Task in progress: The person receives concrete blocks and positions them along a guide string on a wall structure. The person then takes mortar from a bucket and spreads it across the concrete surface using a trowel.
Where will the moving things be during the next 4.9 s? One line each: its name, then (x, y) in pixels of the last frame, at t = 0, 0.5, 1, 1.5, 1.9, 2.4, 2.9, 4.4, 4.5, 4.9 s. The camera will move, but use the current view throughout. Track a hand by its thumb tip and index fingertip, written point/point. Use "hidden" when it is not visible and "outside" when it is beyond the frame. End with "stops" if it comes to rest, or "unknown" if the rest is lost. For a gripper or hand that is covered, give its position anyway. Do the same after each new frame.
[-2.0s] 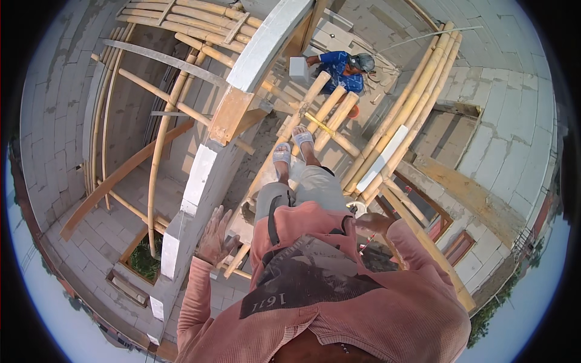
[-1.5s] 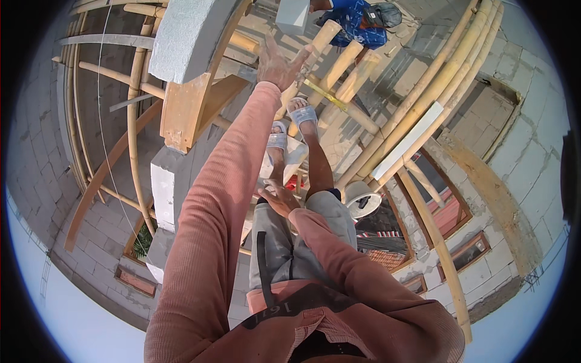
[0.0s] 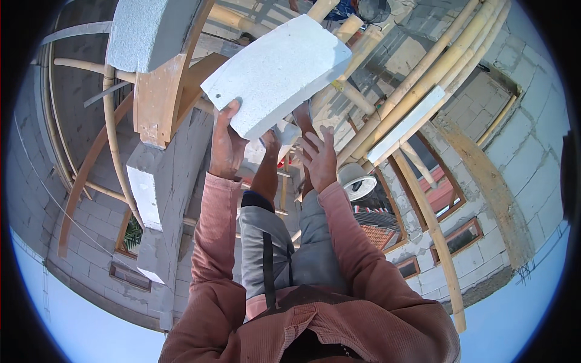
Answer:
light grey concrete block: (275, 74) (190, 130) (155, 132) (142, 124) (134, 135) (138, 127) (145, 87) (145, 97) (143, 100) (135, 147)
left hand: (234, 106)/(236, 93) (165, 168)/(183, 148) (141, 181)/(161, 148) (148, 159)/(159, 140) (145, 162)/(154, 141) (143, 179)/(150, 173) (166, 105)/(109, 96) (161, 106)/(103, 100) (164, 106)/(106, 101) (224, 214)/(226, 209)
right hand: (331, 132)/(320, 129) (209, 119)/(219, 69) (161, 106)/(171, 71) (149, 103)/(175, 57) (138, 107)/(170, 60) (156, 120)/(179, 96) (255, 142)/(262, 133) (292, 160)/(294, 154) (290, 161)/(292, 154) (187, 153)/(167, 140)

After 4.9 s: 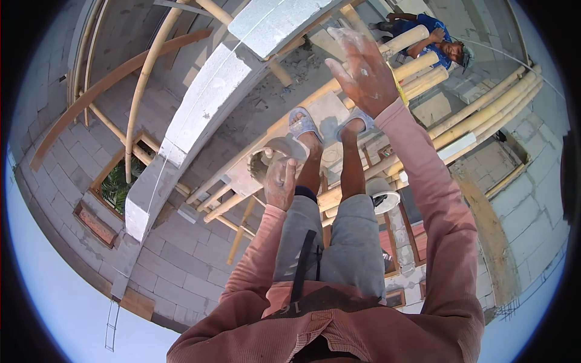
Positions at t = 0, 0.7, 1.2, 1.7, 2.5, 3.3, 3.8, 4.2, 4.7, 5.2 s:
light grey concrete block: (280, 20) (291, 32) (302, 54) (346, 138) (284, 46) (274, 26) (276, 22) (277, 5) (311, 3) outside
left hand: (292, 164)/(291, 161) (292, 215)/(292, 213) (284, 189)/(286, 181) (296, 113)/(336, 105) (261, 83)/(288, 71) (285, 56)/(233, 22) (284, 54)/(229, 23) (271, 49)/(209, 22) (315, 12)/outside (307, 5)/outside
right hand: (336, 62)/(335, 35) (328, 7)/outside (329, 37)/(283, 43) (376, 158)/(329, 195) (333, 45)/outside (309, 20)/outside (305, 74)/(318, 51) (323, 113)/(331, 100) (316, 138)/(325, 127) (302, 145)/(310, 133)

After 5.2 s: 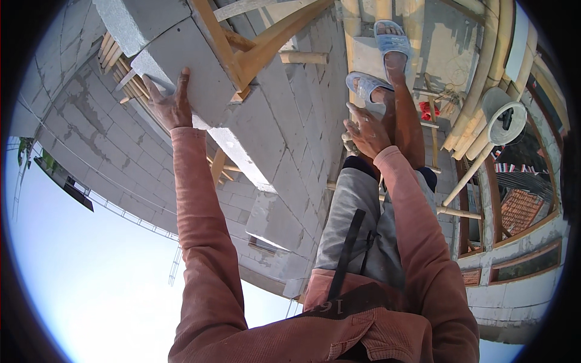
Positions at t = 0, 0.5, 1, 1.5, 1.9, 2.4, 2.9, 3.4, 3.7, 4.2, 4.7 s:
light grey concrete block: (184, 73) (186, 69) (191, 74) (352, 49) (383, 31) (352, 24) (296, 57) stops
mortar bucket: (363, 143) (363, 143) (363, 143) (363, 143) (363, 143) (363, 143) (363, 143) (374, 137) (379, 136) (349, 128) (332, 103)
wooden-handled trowel: hidden hidden hidden hidden hidden hidden hidden hidden hidden (342, 131) (348, 100)
left hand: (189, 70)/(148, 77) (193, 71)/(146, 77) (216, 87)/(146, 92) (368, 35)/(332, 14) (396, 13)/outside (391, 13)/(362, 1) (345, 148)/(344, 144) (356, 143)/(344, 135) (368, 145)/(359, 128) (341, 152)/(325, 137) (325, 141)/(319, 124)
right hand: (347, 125)/(349, 106) (349, 121)/(353, 103) (335, 128)/(342, 102) (416, 82)/(411, 75) (418, 91)/(416, 90) (405, 91)/(406, 90) (378, 106)/(379, 95) (356, 151)/(349, 142) (364, 142)/(358, 131) (375, 137)/(375, 127) (384, 108)/(384, 85)

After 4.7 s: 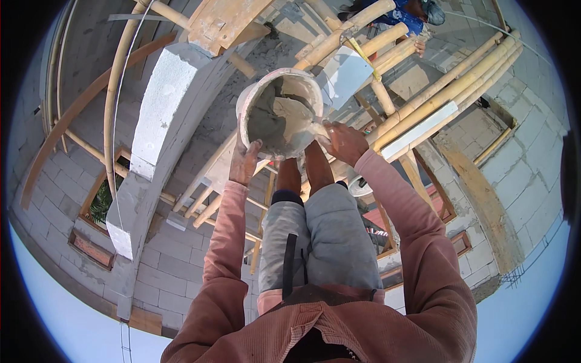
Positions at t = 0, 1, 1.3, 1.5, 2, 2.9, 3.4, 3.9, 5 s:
mortar bucket: (281, 114) (269, 97) (272, 112) (274, 119) (272, 119) (289, 97) (279, 98) (276, 100) (267, 117)
wooden-handled trowel: (300, 120) (281, 29) (252, 11) (267, 0) (269, 19) (297, 107) (307, 100) outside (261, 57)
left hand: (259, 142)/(251, 124) (249, 130)/(247, 119) (252, 144)/(250, 135) (255, 151)/(253, 143) (255, 152)/(253, 142) (267, 136)/(261, 117) (252, 138)/(251, 127) (255, 140)/(252, 129) (252, 153)/(249, 144)
right hand: (321, 138)/(325, 123) (341, 49)/(339, 31) (299, 18)/outside (308, 24)/outside (296, 52)/(308, 32) (319, 138)/(326, 122) (357, 127)/(347, 124) (336, 26)/(342, 8) (303, 84)/(296, 84)

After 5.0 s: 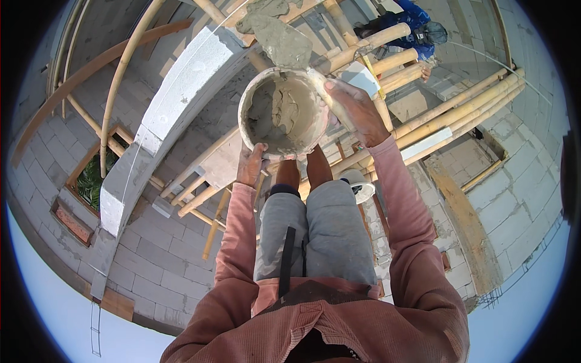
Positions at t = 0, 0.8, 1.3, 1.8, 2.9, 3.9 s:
mortar bucket: (283, 113) (307, 109) (315, 82) (294, 97) (280, 116) (239, 139)
wooden-handled trowel: (295, 56) (323, 125) (333, 103) (356, 12) (357, 15) (259, 136)
left hand: (261, 145)/(258, 136) (277, 140)/(265, 103) (279, 114)/(278, 101) (268, 129)/(266, 119) (261, 150)/(261, 146) (238, 166)/(239, 160)
right hand: (329, 87)/(319, 87) (345, 149)/(336, 134) (355, 141)/(362, 121) (355, 45)/(359, 33) (361, 27)/(357, 25) (267, 154)/(272, 153)

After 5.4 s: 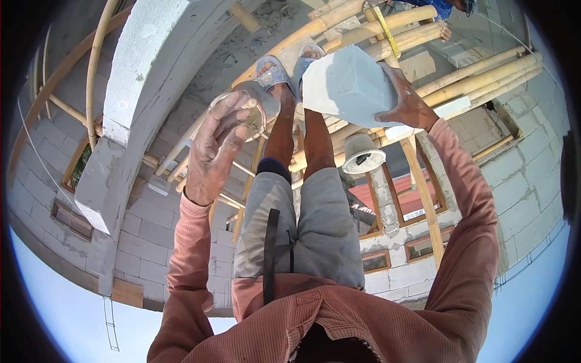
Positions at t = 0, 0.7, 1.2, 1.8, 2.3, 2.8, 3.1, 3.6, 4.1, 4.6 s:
light grey concrete block: (350, 86) outside outside outside outside outside outside outside outside hidden
left hand: (245, 129)/(235, 96) (240, 36)/outside outside outside outside unknown
right hand: (380, 117)/(384, 66) outside unknown

